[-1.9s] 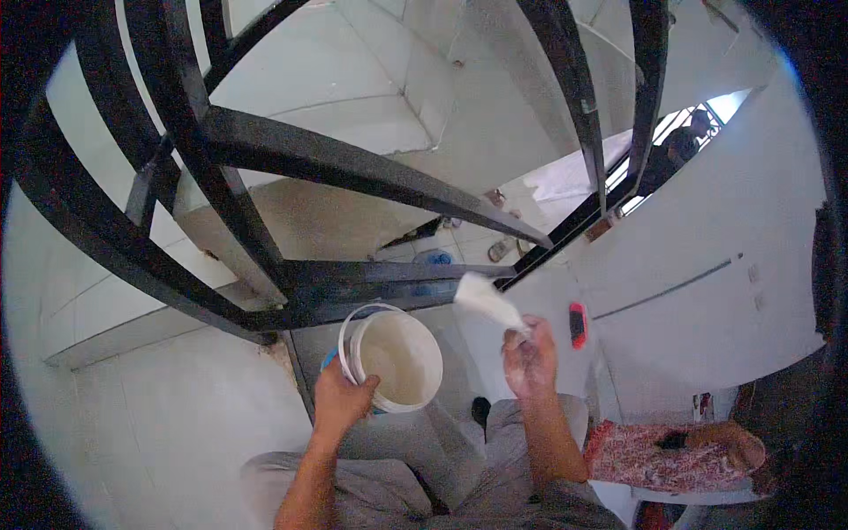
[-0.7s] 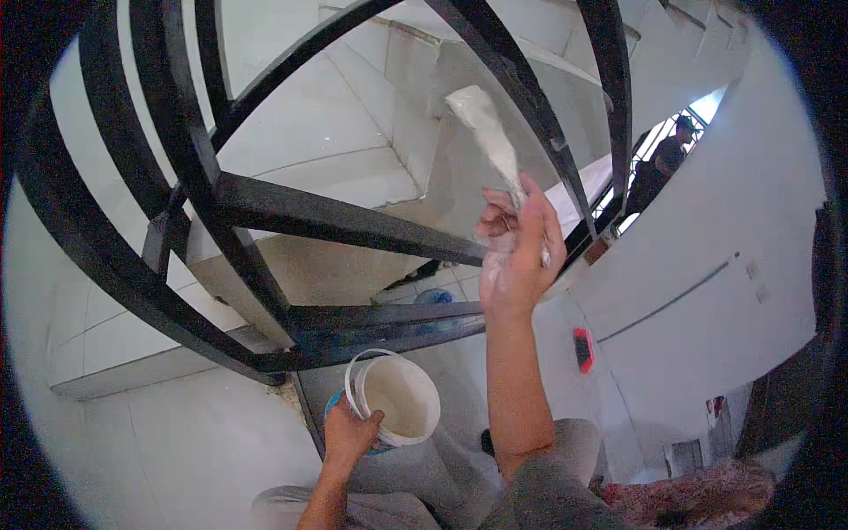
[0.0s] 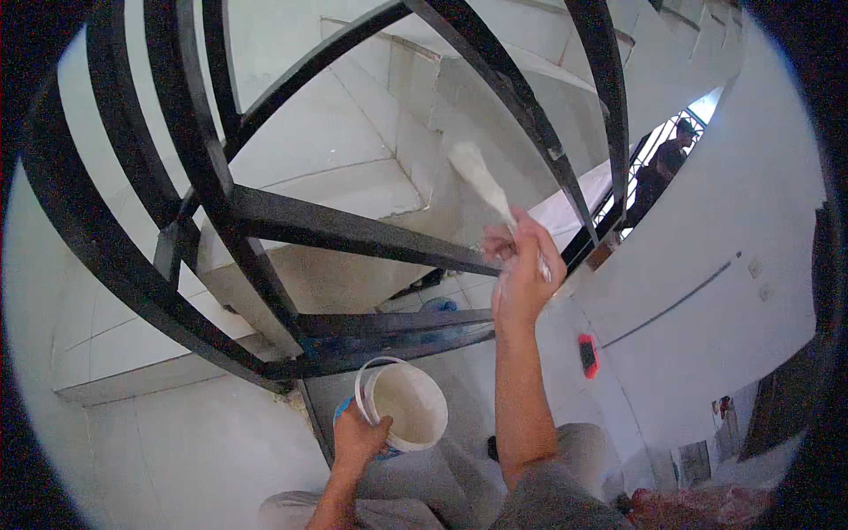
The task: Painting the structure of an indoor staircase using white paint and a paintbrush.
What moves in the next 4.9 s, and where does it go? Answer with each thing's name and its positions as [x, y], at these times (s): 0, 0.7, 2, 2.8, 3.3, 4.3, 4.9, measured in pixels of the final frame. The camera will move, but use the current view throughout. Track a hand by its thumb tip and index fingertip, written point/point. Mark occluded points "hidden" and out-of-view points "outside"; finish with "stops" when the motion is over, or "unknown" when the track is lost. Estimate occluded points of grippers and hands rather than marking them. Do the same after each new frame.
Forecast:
white paintbrush: [498, 205] [517, 187] [499, 253] [532, 251] [510, 260] [538, 238] [524, 264]
right hand: [529, 221]/[513, 209] [542, 218]/[526, 199] [517, 258]/[508, 249] [529, 254]/[535, 242] [521, 262]/[519, 252] [537, 256]/[532, 242] [538, 268]/[529, 261]

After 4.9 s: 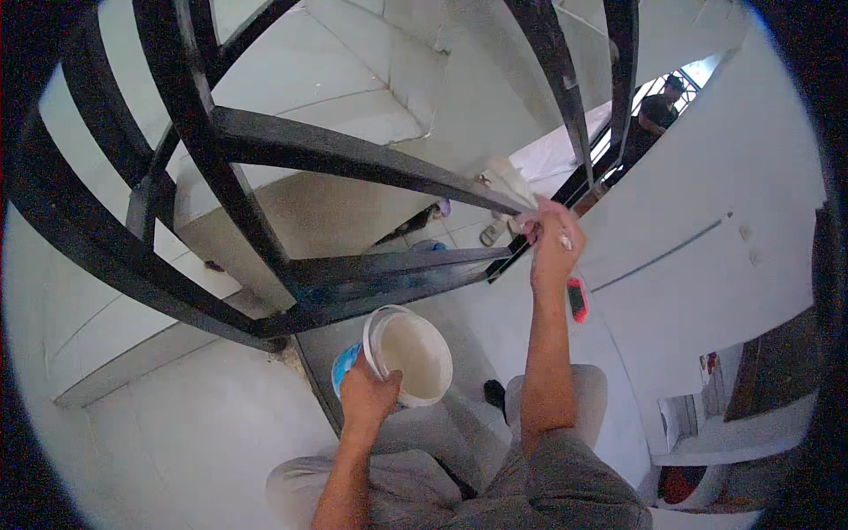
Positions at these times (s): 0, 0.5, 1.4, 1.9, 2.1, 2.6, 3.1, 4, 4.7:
white paintbrush: [526, 199] [522, 180] [525, 180] [520, 183] [519, 176] [533, 192] [533, 192] [600, 241] [455, 260]
left hand: [398, 375]/[377, 354] [398, 378]/[376, 354] [394, 373]/[371, 346] [392, 376]/[371, 354] [393, 377]/[370, 352] [395, 374]/[374, 350] [394, 377]/[371, 357] [390, 374]/[362, 345] [388, 378]/[358, 348]
right hand: [541, 203]/[530, 195] [535, 191]/[526, 182] [530, 190]/[526, 175] [521, 182]/[516, 178] [534, 178]/[529, 174] [543, 193]/[540, 185] [535, 192]/[534, 182] [613, 243]/[609, 236] [464, 283]/[468, 263]

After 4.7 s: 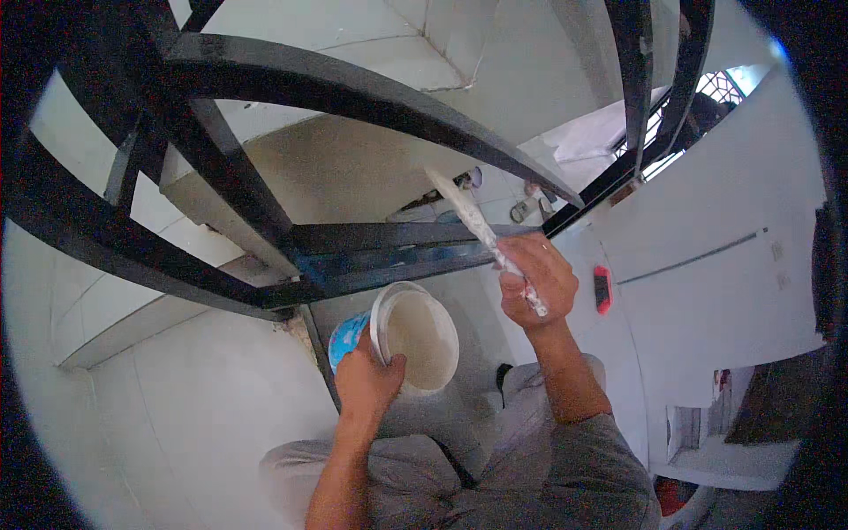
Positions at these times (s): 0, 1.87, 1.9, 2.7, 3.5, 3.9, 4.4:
white paintbrush: [486, 238] [463, 206] [465, 206] [479, 207] [467, 207] [466, 191] [455, 194]
right hand: [494, 268]/[501, 244] [405, 250]/[440, 231] [407, 248]/[442, 231] [428, 252]/[461, 236] [458, 233]/[472, 196] [461, 204]/[472, 164] [452, 206]/[463, 166]

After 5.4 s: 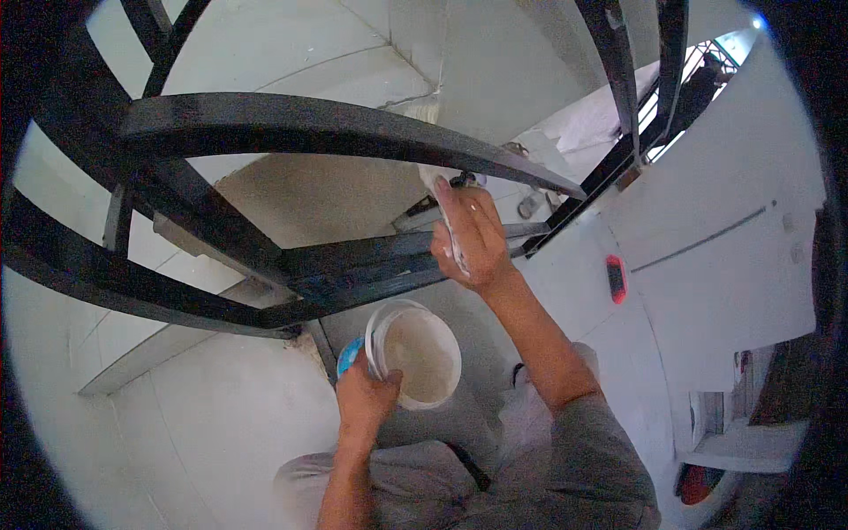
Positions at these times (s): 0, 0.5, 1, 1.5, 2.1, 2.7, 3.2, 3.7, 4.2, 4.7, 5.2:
white paint bucket with blue label: [408, 355] [409, 357] [404, 358] [400, 358] [406, 359] [397, 359] [397, 362] [397, 368] [405, 363] [398, 354] [399, 355]
white paintbrush: [443, 212] [437, 217] [473, 223] [487, 229] [508, 218] [486, 232] [428, 333] [421, 326] [412, 363] [426, 324] [441, 325]
left hand: [395, 376]/[373, 345] [398, 376]/[375, 348] [394, 377]/[372, 350] [393, 377]/[370, 347] [394, 377]/[373, 350] [386, 378]/[362, 353] [380, 379]/[362, 350] [376, 384]/[360, 357] [382, 382]/[370, 343] [377, 377]/[360, 341] [380, 377]/[363, 351]
right hand: [445, 221]/[441, 183] [435, 232]/[432, 197] [480, 235]/[472, 203] [489, 236]/[484, 218] [498, 213]/[493, 201] [513, 220]/[497, 227] [423, 303]/[427, 325] [426, 284]/[422, 317] [404, 366]/[411, 358] [427, 293]/[427, 318] [450, 291]/[444, 313]

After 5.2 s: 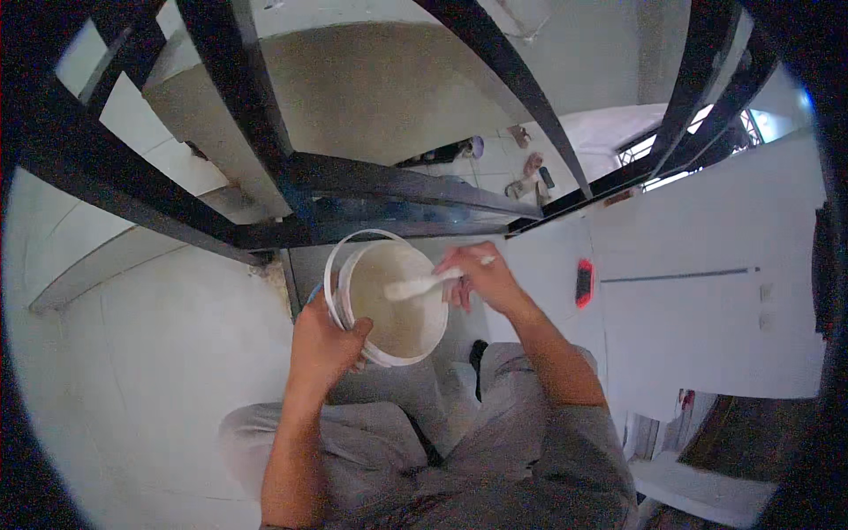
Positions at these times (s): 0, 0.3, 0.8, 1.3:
white paintbrush: [437, 278] [434, 281] [506, 162] [521, 139]
right hand: [456, 245]/[443, 266] [437, 257]/[430, 279] [552, 181]/[517, 179] [552, 169]/[523, 156]

